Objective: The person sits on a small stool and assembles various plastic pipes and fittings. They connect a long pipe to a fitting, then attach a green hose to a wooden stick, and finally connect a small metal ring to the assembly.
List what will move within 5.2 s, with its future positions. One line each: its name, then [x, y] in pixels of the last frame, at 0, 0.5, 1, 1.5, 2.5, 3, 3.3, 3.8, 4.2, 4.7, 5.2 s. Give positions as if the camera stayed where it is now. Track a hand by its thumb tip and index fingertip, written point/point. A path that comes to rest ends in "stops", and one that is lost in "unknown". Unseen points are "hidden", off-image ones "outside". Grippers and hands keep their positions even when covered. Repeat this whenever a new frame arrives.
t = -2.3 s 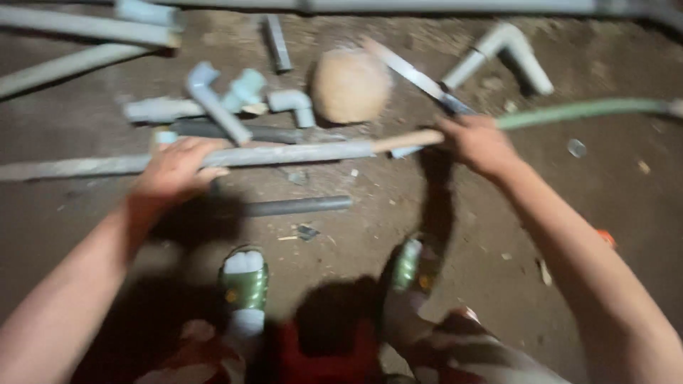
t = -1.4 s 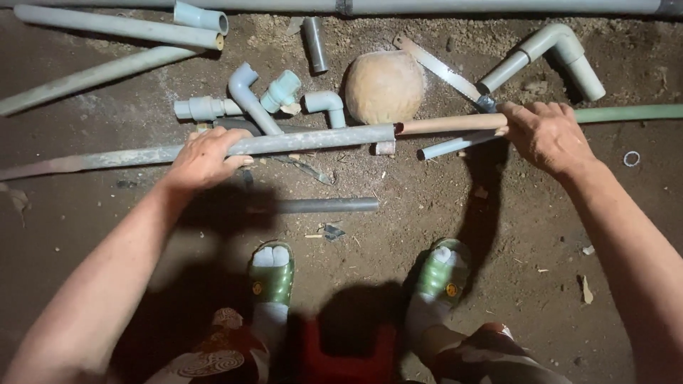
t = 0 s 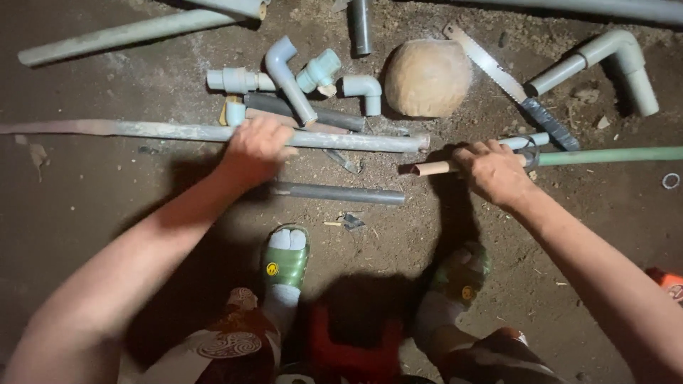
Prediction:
green hose with tan stick-like end: [560, 158] [566, 156] [566, 156] [566, 156] [566, 156] [566, 156] [568, 150] [610, 152] [609, 148] [594, 156] [589, 166]
dark grey straight pipe: [315, 192] [315, 192] [340, 170] [296, 158] [332, 172] [338, 181] [337, 173] [329, 167] [324, 160] [323, 159] [323, 174]
small ring-shaped coupling: [420, 141] [420, 141] [428, 136] [404, 153] [454, 135] stops
left hand: [295, 151]/[286, 139] [282, 200]/[281, 180] [341, 170]/[341, 158] [397, 160]/[402, 131] [311, 168]/[314, 159] [336, 194]/[348, 170] [312, 183]/[310, 165] [296, 177]/[279, 165] [291, 172]/[274, 162] [292, 169]/[274, 165] [288, 166]/[282, 158]
right hand: [460, 173]/[463, 162] [453, 176]/[449, 159] [426, 155]/[427, 135] [405, 173]/[407, 131] [422, 201]/[418, 178] [421, 184]/[426, 172] [460, 167]/[463, 155] [481, 160]/[476, 160] [463, 156]/[477, 144] [461, 169]/[475, 154] [461, 176]/[470, 142]

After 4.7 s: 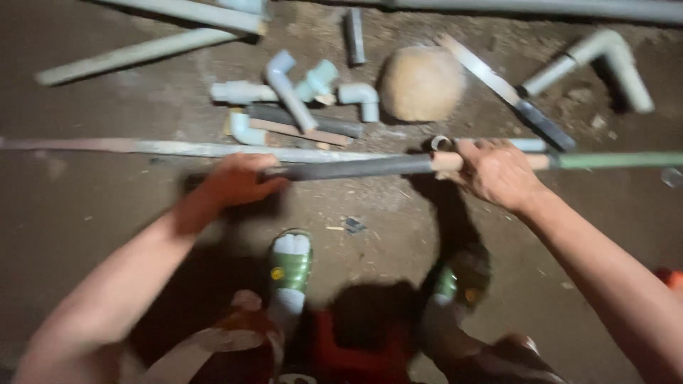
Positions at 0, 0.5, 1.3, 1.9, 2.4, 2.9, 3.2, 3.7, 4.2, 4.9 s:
green hose with tan stick-like end: [582, 161] [577, 171] [541, 151] [590, 174] stops
dark grey straight pipe: [320, 171] [314, 187] [309, 166] stops
light grey pipe with yellowed end: [192, 11] [192, 11] outside [205, 37] [179, 60] [190, 49] [196, 48] [192, 58] stops
greenish-grey slightly bent pipe: [133, 55] [133, 55] [133, 55] [145, 72] [158, 82] stops
hand saw with black handle: [510, 94] [510, 94] [510, 94] [512, 95] [516, 117] [514, 109] [511, 106] [508, 107] [500, 105] [454, 148]
blue-grey pipe with elbow bend: [289, 94] [289, 94] [289, 94] [289, 94] [289, 94] [289, 94] [289, 94] [298, 81] [342, 86] [426, 91]
left hand: [289, 182]/[272, 178] [286, 179]/[280, 171] [212, 26]/outside [261, 64]/[263, 65] [238, 83]/[241, 78] [313, 92]/[314, 80] [324, 85]/[332, 53] [292, 105]/[305, 105] [341, 105]/[341, 70] [403, 105]/[403, 81]
right hand: [457, 176]/[469, 161] [457, 183]/[464, 149] [467, 167]/[467, 143] [551, 140]/[559, 114] [547, 156]/[553, 150] [538, 145]/[544, 125] [537, 150]/[539, 121] [531, 146]/[531, 125] [514, 147]/[521, 123] [456, 189]/[455, 166]

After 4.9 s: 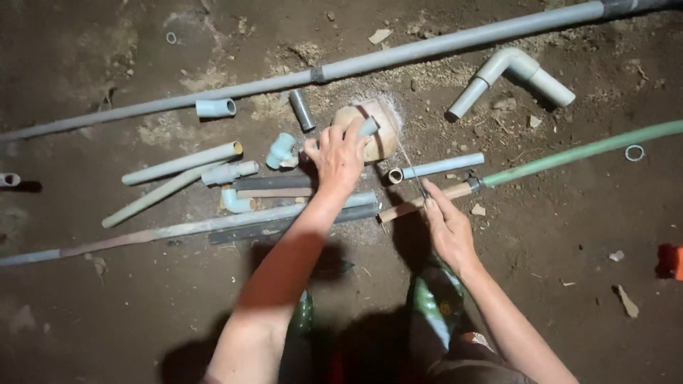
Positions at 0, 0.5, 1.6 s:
left hand: [368, 141]/[360, 122] [358, 142]/[355, 120] [347, 151]/[350, 115]
right hand: [428, 205]/[423, 183] [419, 213]/[415, 192] [421, 217]/[417, 198]

